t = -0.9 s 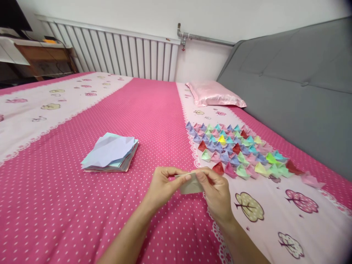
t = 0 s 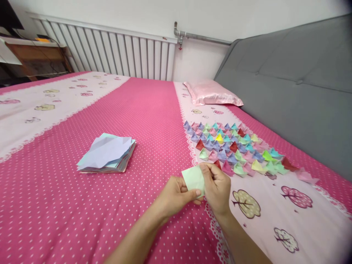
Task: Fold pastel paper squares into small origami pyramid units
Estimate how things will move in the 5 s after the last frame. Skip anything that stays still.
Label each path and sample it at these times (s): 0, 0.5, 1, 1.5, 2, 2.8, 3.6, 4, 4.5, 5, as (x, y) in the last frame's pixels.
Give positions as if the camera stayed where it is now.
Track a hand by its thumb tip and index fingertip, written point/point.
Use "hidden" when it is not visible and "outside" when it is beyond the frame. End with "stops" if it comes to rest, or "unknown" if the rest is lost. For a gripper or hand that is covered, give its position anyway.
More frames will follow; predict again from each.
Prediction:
light green origami paper: (194, 180) (196, 179) (198, 180) (194, 186) (191, 164) (184, 168) (179, 164) (177, 159) (182, 160) (180, 159)
left hand: (207, 193)/(206, 194) (205, 198)/(208, 194) (198, 190)/(201, 183) (188, 180)/(195, 179) (180, 164)/(187, 165) (185, 178)/(193, 172) (175, 161)/(180, 155) (177, 164)/(184, 160) (191, 172)/(194, 163) (189, 171)/(193, 169)
right hand: (202, 165)/(198, 170) (204, 163)/(200, 170) (204, 163)/(199, 167) (198, 166)/(197, 177) (199, 165)/(204, 149) (193, 174)/(194, 159) (192, 176)/(188, 171) (193, 174)/(192, 171) (194, 171)/(204, 167) (200, 167)/(204, 162)

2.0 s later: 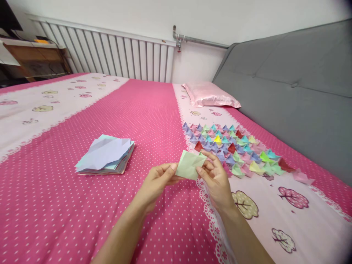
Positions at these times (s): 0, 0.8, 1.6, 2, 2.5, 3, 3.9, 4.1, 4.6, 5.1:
light green origami paper: (190, 165) (183, 169) (178, 165) (176, 160) (181, 161) (179, 160) (183, 165) (180, 166) (180, 160) (180, 158)
left hand: (179, 165)/(186, 166) (184, 179)/(192, 174) (174, 163)/(179, 157) (176, 165)/(183, 161) (190, 173)/(193, 165) (188, 172)/(192, 170) (191, 175)/(192, 176) (192, 175)/(192, 177) (187, 171)/(186, 176) (185, 170)/(183, 176)
right hand: (198, 166)/(203, 151) (192, 175)/(193, 160) (191, 177)/(187, 172) (192, 175)/(191, 172) (193, 172)/(203, 168) (199, 168)/(203, 163) (196, 170)/(198, 182) (204, 164)/(203, 174) (208, 163)/(203, 168) (211, 161)/(208, 160)

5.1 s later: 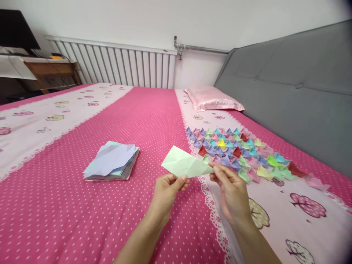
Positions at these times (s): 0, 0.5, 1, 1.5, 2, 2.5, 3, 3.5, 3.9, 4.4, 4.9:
light green origami paper: (184, 164) (196, 173) (196, 172) (191, 170) (195, 172) (195, 170) (194, 167) (196, 171) (195, 175) (192, 174) (190, 164)
left hand: (190, 175)/(188, 182) (193, 184)/(192, 186) (183, 179)/(183, 183) (190, 174)/(189, 185) (186, 180)/(187, 162) (187, 175)/(191, 165) (197, 181)/(193, 168) (202, 184)/(199, 175) (200, 183)/(198, 189) (199, 184)/(197, 189) (191, 175)/(186, 171)
right hand: (216, 166)/(212, 165) (202, 180)/(199, 176) (202, 179)/(200, 174) (198, 178)/(194, 174) (203, 180)/(206, 160) (202, 183)/(197, 177) (204, 177)/(204, 175) (213, 173)/(221, 167) (196, 183)/(194, 179) (218, 173)/(215, 171) (219, 173)/(218, 167)

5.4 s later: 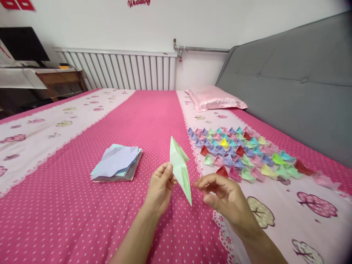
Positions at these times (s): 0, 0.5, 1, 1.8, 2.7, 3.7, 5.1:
light green origami paper: (180, 168) (205, 191) (204, 192) (205, 185) (200, 186) (186, 191) (187, 192)
left hand: (174, 165)/(174, 168) (194, 178)/(195, 182) (194, 179)/(195, 182) (193, 176)/(195, 175) (194, 189)/(195, 165) (179, 184)/(186, 181) (180, 197)/(177, 191)
right hand: (202, 197)/(199, 187) (217, 175)/(209, 168) (214, 176)/(207, 167) (198, 185)/(195, 173) (203, 183)/(198, 169) (191, 189)/(187, 186) (197, 195)/(191, 187)

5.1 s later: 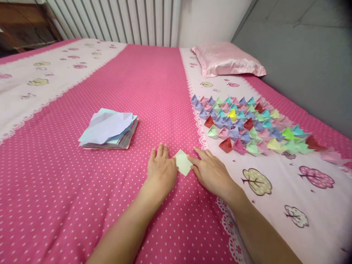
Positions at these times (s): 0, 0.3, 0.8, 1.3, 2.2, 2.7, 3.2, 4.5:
left hand: (175, 166)/(173, 160) (170, 166)/(169, 167) (177, 166)/(181, 165) (173, 168)/(179, 162) (180, 167)/(176, 164) (173, 157)/(171, 158) (178, 159)/(177, 158) (162, 163)/(169, 163)
right hand: (194, 165)/(188, 157) (201, 165)/(193, 165) (197, 162)/(192, 161) (198, 163)/(192, 158) (191, 156)/(190, 159) (190, 156)/(192, 159) (186, 159)/(186, 156) (199, 160)/(186, 155)

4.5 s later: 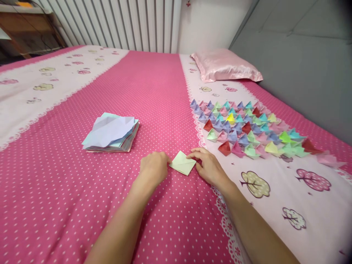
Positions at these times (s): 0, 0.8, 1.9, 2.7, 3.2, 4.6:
light green origami paper: (183, 163) (185, 150) (188, 152) (192, 144) (190, 151) (183, 148)
left hand: (163, 166)/(169, 165) (188, 155)/(188, 160) (191, 159)/(190, 161) (194, 157)/(198, 149) (195, 156)/(189, 162) (186, 151)/(184, 155)
right hand: (199, 163)/(186, 157) (193, 154)/(191, 144) (194, 156)/(195, 146) (197, 154)/(196, 153) (196, 153)/(204, 138) (206, 150)/(207, 137)

